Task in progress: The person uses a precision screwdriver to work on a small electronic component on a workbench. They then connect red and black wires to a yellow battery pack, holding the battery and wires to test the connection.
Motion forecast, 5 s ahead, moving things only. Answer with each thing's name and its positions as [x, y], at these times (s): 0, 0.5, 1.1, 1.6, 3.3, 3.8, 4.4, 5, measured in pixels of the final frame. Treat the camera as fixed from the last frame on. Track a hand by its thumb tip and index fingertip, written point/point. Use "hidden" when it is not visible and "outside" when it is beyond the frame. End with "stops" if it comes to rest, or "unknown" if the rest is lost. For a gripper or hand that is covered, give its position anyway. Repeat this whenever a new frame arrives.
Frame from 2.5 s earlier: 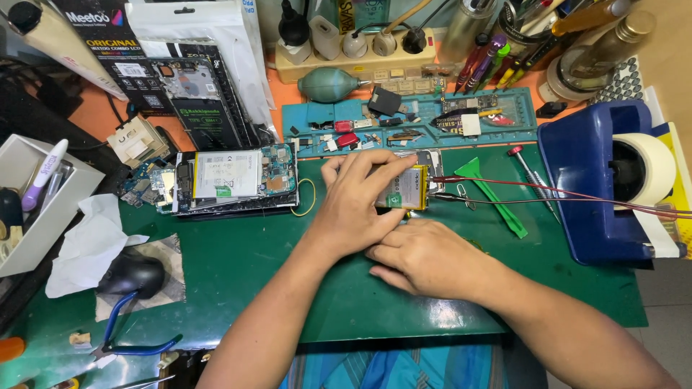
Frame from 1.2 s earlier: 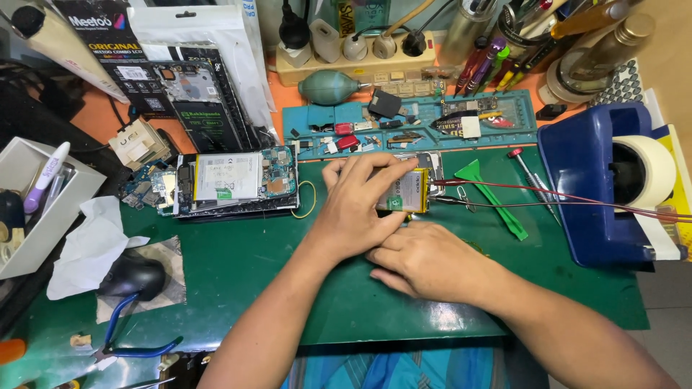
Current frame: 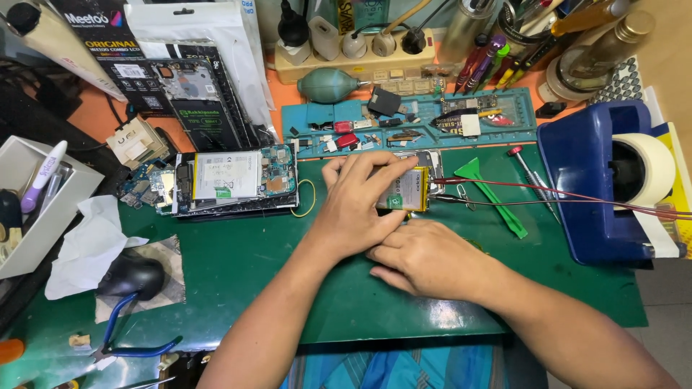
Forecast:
yellow-edged phone battery: [404, 188] [405, 188] [402, 186] [392, 180] [383, 175] [385, 174] [390, 177] [396, 180]
red and black test wires: [562, 197] [562, 197] [562, 197] [562, 197] [562, 197] [562, 197] [562, 197] [586, 194]
left hand: [403, 209]/[413, 163] [402, 209]/[413, 163] [400, 209]/[409, 160] [391, 206]/[401, 150] [387, 199]/[389, 142] [388, 198]/[392, 143] [393, 202]/[396, 148] [391, 201]/[401, 152]
right hand: [372, 273]/[378, 260] [372, 272]/[377, 259] [372, 271]/[377, 258] [401, 275]/[437, 268] unknown

